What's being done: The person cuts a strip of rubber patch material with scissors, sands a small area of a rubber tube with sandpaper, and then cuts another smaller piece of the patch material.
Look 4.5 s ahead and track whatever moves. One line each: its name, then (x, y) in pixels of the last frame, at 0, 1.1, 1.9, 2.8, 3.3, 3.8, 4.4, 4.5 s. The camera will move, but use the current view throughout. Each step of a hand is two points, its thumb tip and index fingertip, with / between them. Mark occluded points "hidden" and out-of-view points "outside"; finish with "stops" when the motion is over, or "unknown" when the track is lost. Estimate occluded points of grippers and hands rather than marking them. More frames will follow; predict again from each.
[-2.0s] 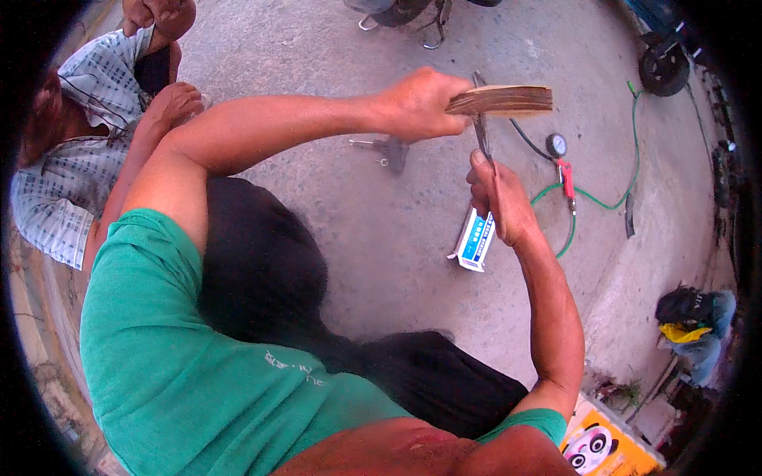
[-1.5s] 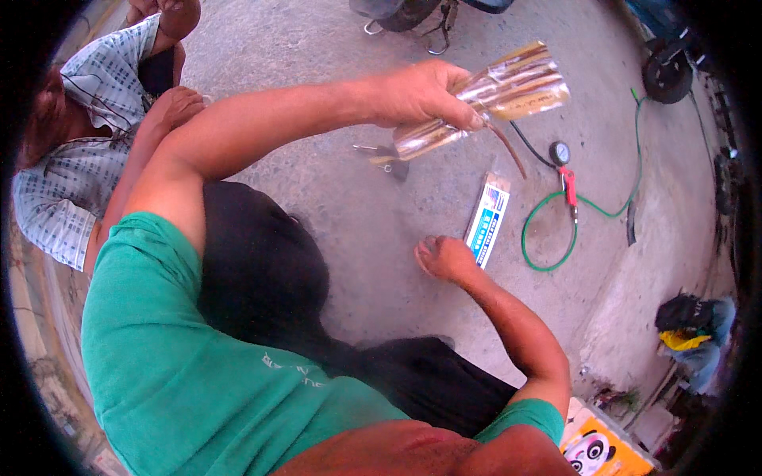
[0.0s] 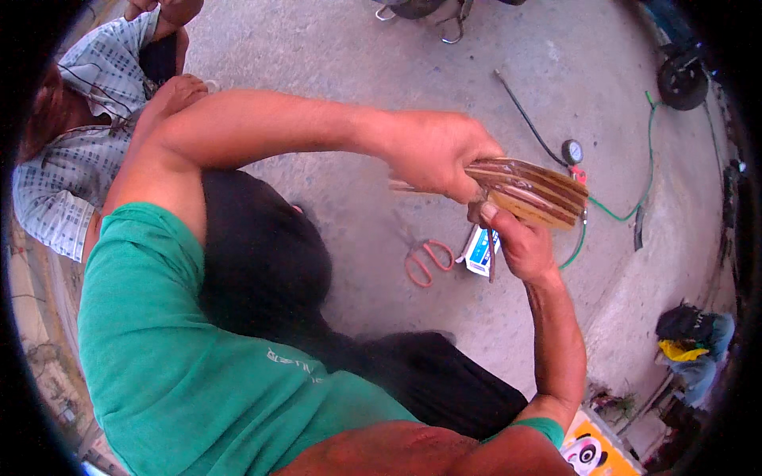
plastic-wrapped pack of brown rubber repair strips: (500, 187) (497, 128) (491, 59) (528, 68) (531, 69) (529, 69) (536, 84) (536, 85)
scissors with red handles: (419, 250) (421, 256) (490, 223) (537, 180) (544, 184) stops
left hand: (466, 195)/(483, 183) (491, 160)/(494, 148) (490, 86)/(488, 79) (535, 93)/(534, 93) (540, 93)/(537, 97) (538, 94)/(537, 100) (539, 111)/(543, 117) (538, 112)/(542, 117)
right hand: (486, 206)/(478, 204) (427, 260)/(440, 247) (479, 228)/(495, 203) (506, 190)/(542, 166) (514, 199)/(550, 175) stops

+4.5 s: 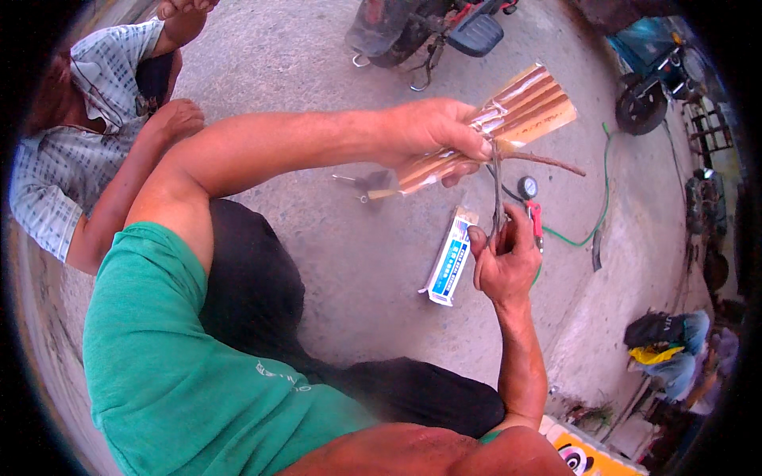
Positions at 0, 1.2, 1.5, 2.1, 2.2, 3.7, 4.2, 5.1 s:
plastic-wrapped pack of brown rubber repair strips: (488, 130) (485, 133) (484, 141) (480, 149) (479, 147) (484, 166) (483, 165) (474, 186)
left hand: (488, 152)/(492, 156) (480, 162)/(483, 161) (478, 171)/(480, 169) (466, 180)/(476, 174) (463, 182)/(474, 174) (484, 195)/(494, 187) (491, 189)/(499, 180) (478, 212)/(474, 213)
right hand: (474, 230)/(504, 206) (468, 233)/(497, 203) (465, 229)/(495, 199) (466, 235)/(494, 205) (463, 235)/(493, 202) (461, 242)/(470, 210) (472, 229)/(473, 222) (464, 254)/(460, 251)

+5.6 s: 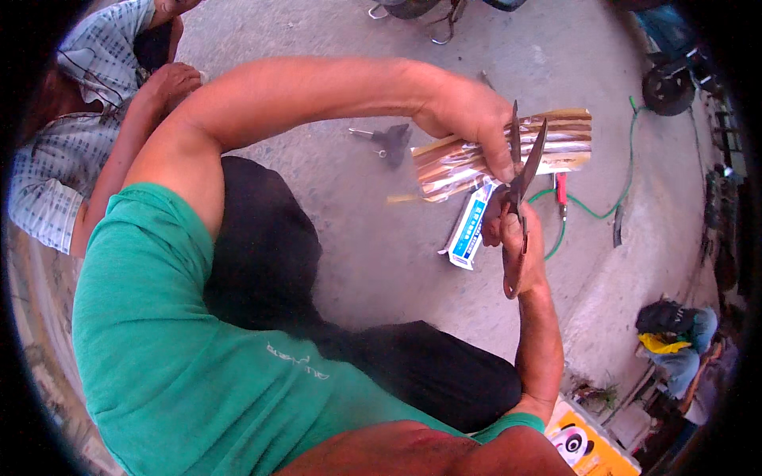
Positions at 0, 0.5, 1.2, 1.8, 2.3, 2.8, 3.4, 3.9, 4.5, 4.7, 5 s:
plastic-wrapped pack of brown rubber repair strips: (501, 155) (475, 152) (426, 104) (456, 116) (455, 125) (452, 129) (459, 142) (455, 150) (435, 153) (401, 120) (440, 128)
scissors with red handles: (516, 194) (499, 194) (517, 269) (483, 227) (485, 229) (483, 231) (491, 233) (484, 226) (467, 254) (521, 246) (476, 237)
left hand: (508, 185)/(503, 179) (488, 177)/(486, 177) (413, 132)/(420, 127) (466, 143)/(464, 139) (464, 149)/(468, 149) (459, 156)/(460, 160) (469, 170)/(469, 171) (464, 177)/(463, 176) (405, 158)/(413, 148) (388, 140)/(393, 124) (445, 156)/(447, 150)
right hand: (500, 212)/(492, 220) (486, 216)/(477, 225) (515, 259)/(503, 282) (471, 261)/(465, 262) (472, 259)/(468, 260) (461, 267)/(469, 259) (462, 255)/(479, 245) (460, 258)/(471, 247) (491, 268)/(480, 279) (513, 247)/(500, 258) (458, 267)/(455, 260)

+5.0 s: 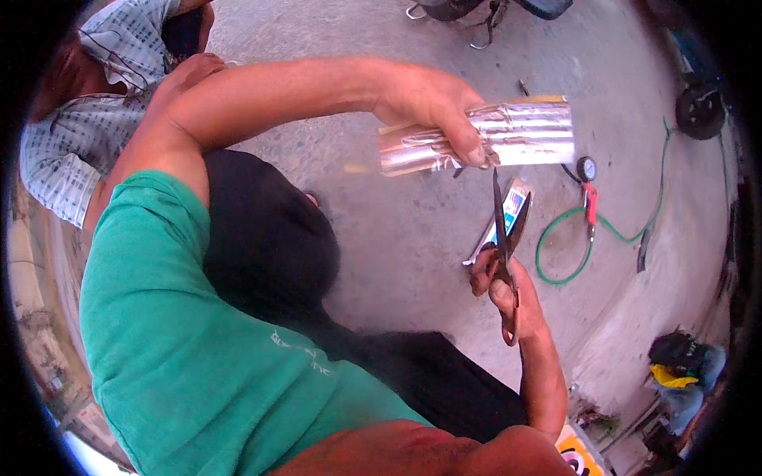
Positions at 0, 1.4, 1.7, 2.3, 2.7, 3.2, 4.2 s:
plastic-wrapped pack of brown rubber repair strips: (477, 136) (478, 192) (478, 192) (502, 157) (496, 170) (488, 176) (504, 156)
scissors with red handles: (505, 253) (500, 260) (501, 264) (522, 246) (515, 251) (502, 254) (519, 242)
left hand: (481, 166)/(482, 159) (483, 228)/(485, 213) (472, 229)/(480, 214) (513, 187)/(514, 186) (514, 181)/(512, 191) (489, 191)/(484, 197) (510, 185)/(515, 173)
right hand: (483, 283)/(480, 275) (464, 291)/(498, 254) (470, 301)/(484, 270) (508, 278)/(491, 277) (501, 286)/(485, 270) (481, 286)/(474, 257) (536, 280)/(477, 266)

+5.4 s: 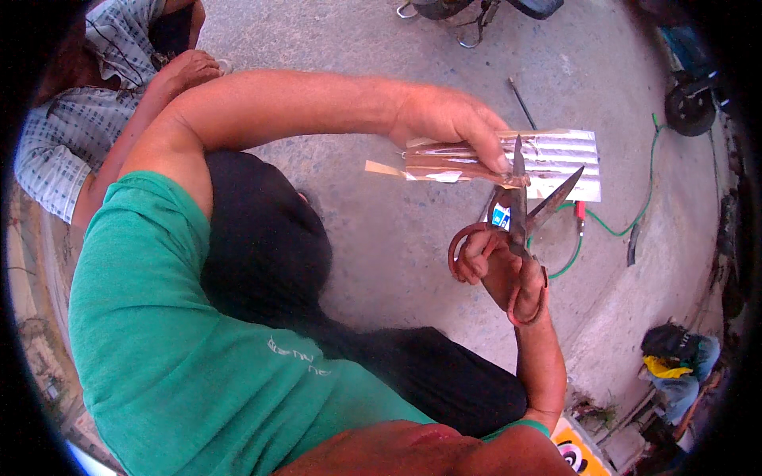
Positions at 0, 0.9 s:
left hand: (509, 169)/(504, 176) (500, 189)/(481, 194)
right hand: (541, 264)/(480, 265) (493, 255)/(476, 236)

